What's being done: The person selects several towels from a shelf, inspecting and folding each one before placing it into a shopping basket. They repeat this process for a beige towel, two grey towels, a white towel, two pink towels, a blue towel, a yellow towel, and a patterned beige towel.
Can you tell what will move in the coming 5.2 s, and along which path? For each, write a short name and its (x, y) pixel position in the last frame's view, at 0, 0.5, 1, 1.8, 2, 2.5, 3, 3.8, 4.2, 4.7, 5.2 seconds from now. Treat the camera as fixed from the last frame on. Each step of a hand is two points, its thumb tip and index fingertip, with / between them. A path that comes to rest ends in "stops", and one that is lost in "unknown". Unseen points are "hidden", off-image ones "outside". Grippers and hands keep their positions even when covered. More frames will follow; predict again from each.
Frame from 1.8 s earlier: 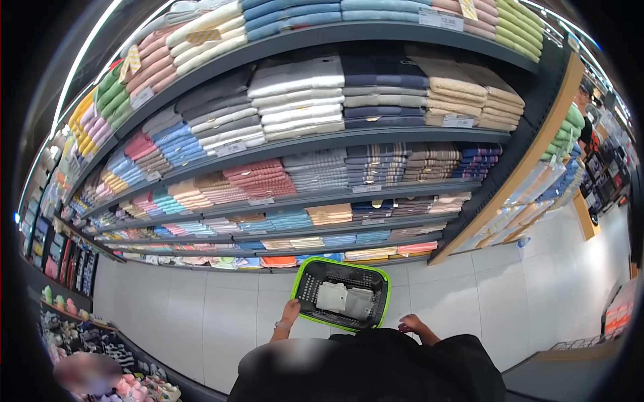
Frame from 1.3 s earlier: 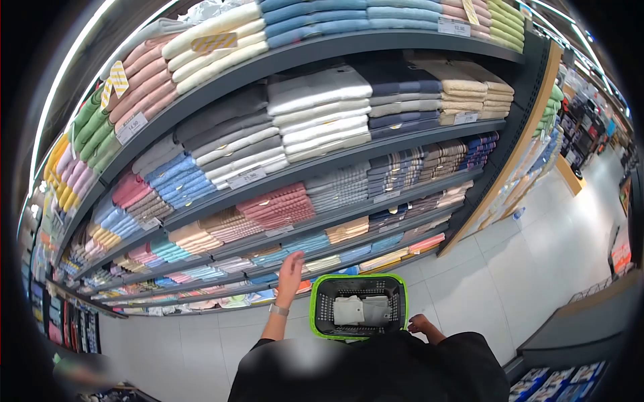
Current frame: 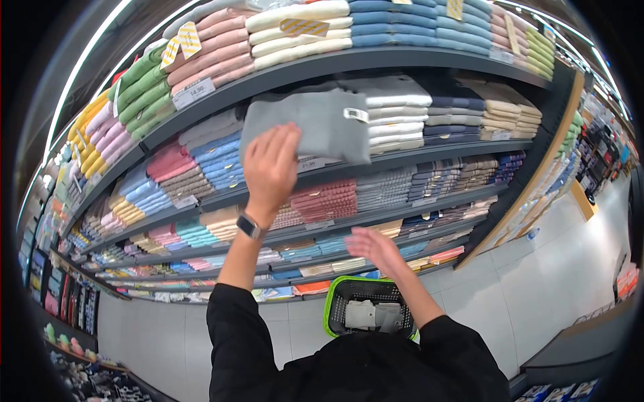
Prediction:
dark grey folded towel: (307, 126) (365, 258) (377, 283) (374, 309) (372, 313) (374, 329) (319, 344) (356, 340) (384, 333) (381, 328) (343, 351)
left hand: (290, 152)/(298, 133) (339, 276)/(330, 253) (344, 271)/(341, 259) (354, 295)/(351, 287) (352, 299)/(349, 291) (349, 317)/(349, 307) (284, 335)/(288, 327) (328, 331)/(330, 322) (360, 322)/(362, 314) (359, 316)/(359, 309) (329, 351)/(331, 345)
right hand: (372, 231)/(355, 232) (381, 239)/(360, 238) (413, 252)/(392, 251) (442, 328)/(433, 333) (447, 366)/(442, 366) (428, 368)/(424, 367) (425, 389)/(421, 388) (382, 343)/(380, 344) (433, 317)/(416, 323) (421, 322)/(408, 315) (366, 342)/(370, 333)

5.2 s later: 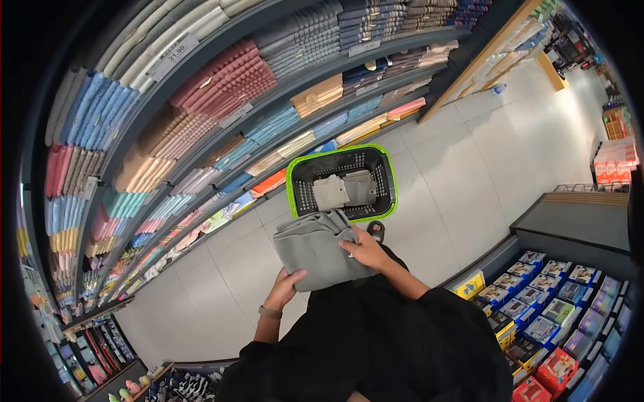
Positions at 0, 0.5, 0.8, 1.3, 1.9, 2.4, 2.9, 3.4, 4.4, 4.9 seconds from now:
dark grey folded towel: (322, 251) (356, 245) (385, 240) (338, 202) (357, 188) stops
left hand: (302, 267)/(302, 256) (334, 272)/(340, 263) (395, 260)/(391, 250) (342, 204)/(340, 203) (355, 203)/(356, 204) (342, 225)/(343, 225) (264, 205)/(270, 199) (97, 84)/(86, 71) (115, 40)/(100, 26) (119, 48)/(106, 30)
right hand: (339, 244)/(341, 228) (389, 248)/(387, 241) (417, 244)/(416, 237) (424, 231)/(419, 230) (422, 247)/(419, 247) (432, 256)/(428, 256) (426, 250)/(422, 248) (374, 238)/(372, 238) (380, 223)/(380, 224) (383, 234)/(382, 235)

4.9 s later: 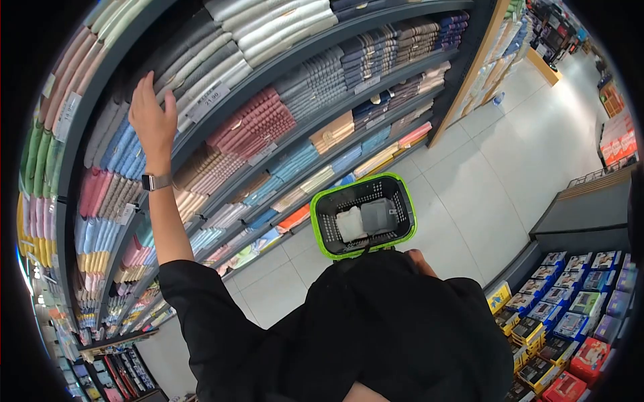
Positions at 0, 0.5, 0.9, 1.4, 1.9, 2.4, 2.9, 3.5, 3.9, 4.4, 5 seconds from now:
pale grey towel with green label: (104, 131) (104, 131) (108, 118) (105, 116) (271, 172) (319, 199) (318, 204) (316, 215) (306, 217) (316, 218) (357, 238)
left hand: (167, 90)/(153, 73) (153, 97)/(141, 82) (102, 134)/(88, 125) (98, 140)/(90, 134) (250, 209)/(252, 191) (289, 206)/(270, 179) (281, 206)/(271, 203) (268, 224)/(271, 206) (264, 218)/(258, 200) (282, 225)/(279, 206) (338, 243)/(335, 239)
right hand: (405, 254)/(404, 255) (402, 250)/(401, 250) (398, 248)/(399, 249) (363, 220)/(360, 222) (275, 158)/(255, 166) unknown

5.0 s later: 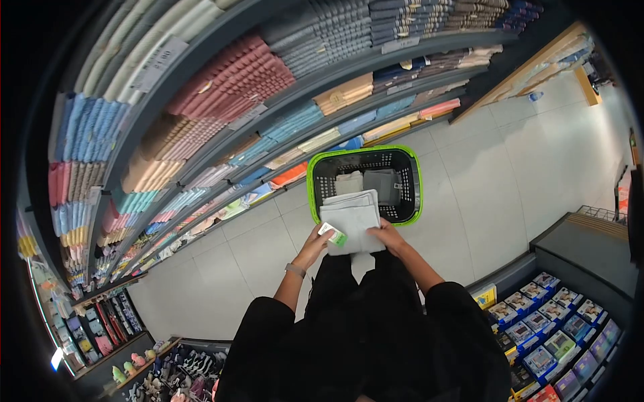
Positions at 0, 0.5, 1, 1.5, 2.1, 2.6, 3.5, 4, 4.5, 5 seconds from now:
pale grey towel with green label: (352, 222) (363, 198) (349, 190) stops
left hand: (329, 232)/(327, 223) (292, 274)/(292, 273) (292, 279)/(293, 278) (286, 291)/(288, 288) (260, 303)/(260, 299) (190, 248)/(193, 244) unknown
right hand: (369, 231)/(365, 221) (365, 201)/(364, 196) (357, 206)/(362, 202) (371, 222)/(372, 223) (325, 232)/(329, 233) (315, 245)/(318, 244) (354, 247)/(352, 248) (366, 255)/(364, 255) (367, 251)/(366, 252) (352, 248)/(358, 237)

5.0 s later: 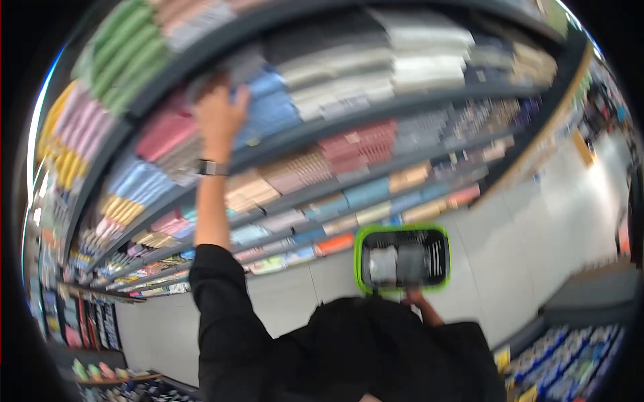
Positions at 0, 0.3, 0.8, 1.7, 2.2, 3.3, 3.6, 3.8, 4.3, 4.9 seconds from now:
pink folded towel: (163, 126) (163, 126) (163, 126) (167, 117) (199, 188) (285, 240) (286, 241) (288, 243) (308, 240) (331, 252)
yellow striped paper tag: hidden hidden hidden hidden (151, 136) (163, 166) (144, 133) (149, 126) hidden hidden
left hand: (245, 85)/(225, 69) (250, 88)/(234, 73) (218, 110)/(209, 95) (139, 152)/(137, 139) (180, 235)/(174, 225) (156, 173)/(152, 151) (149, 144)/(143, 137) (151, 129)/(141, 125) (177, 193)/(185, 180) (286, 251)/(287, 237)
right hand: (400, 301)/(404, 294) (399, 298)/(397, 300) (388, 303)/(391, 304) (261, 233)/(259, 233) (214, 189)/(208, 184) (293, 245)/(293, 224) (297, 248)/(294, 227) (300, 251)/(298, 229) (324, 249)/(322, 226) (392, 224)/(362, 216)

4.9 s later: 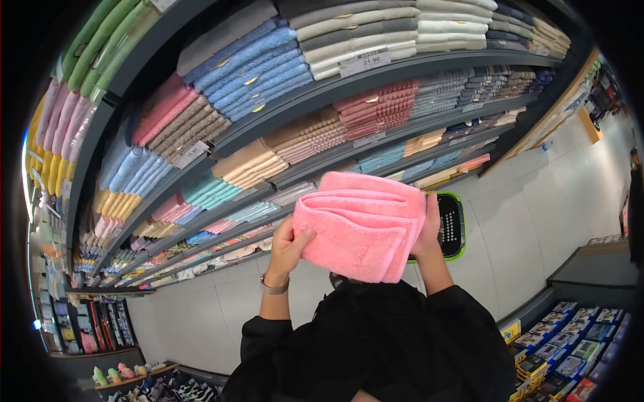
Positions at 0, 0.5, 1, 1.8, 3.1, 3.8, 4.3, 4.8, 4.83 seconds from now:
pink folded towel: (359, 227) (371, 238) (337, 297) (357, 310) (445, 256) (440, 229) (436, 223) stops
left hand: (310, 230)/(308, 213) (328, 240)/(327, 229) (313, 279)/(310, 268) (334, 292)/(338, 272) (415, 271)/(409, 255) (414, 231)/(411, 216) (392, 238)/(392, 235) (373, 255)/(368, 252) (375, 255)/(367, 251)
right hand: (428, 193)/(395, 185) (400, 216)/(375, 209) (371, 263)/(346, 256) (405, 273)/(376, 271) (452, 265)/(439, 258) (450, 242)/(443, 234) (436, 229)/(433, 227) (449, 221)/(451, 215) (453, 220)/(456, 213)

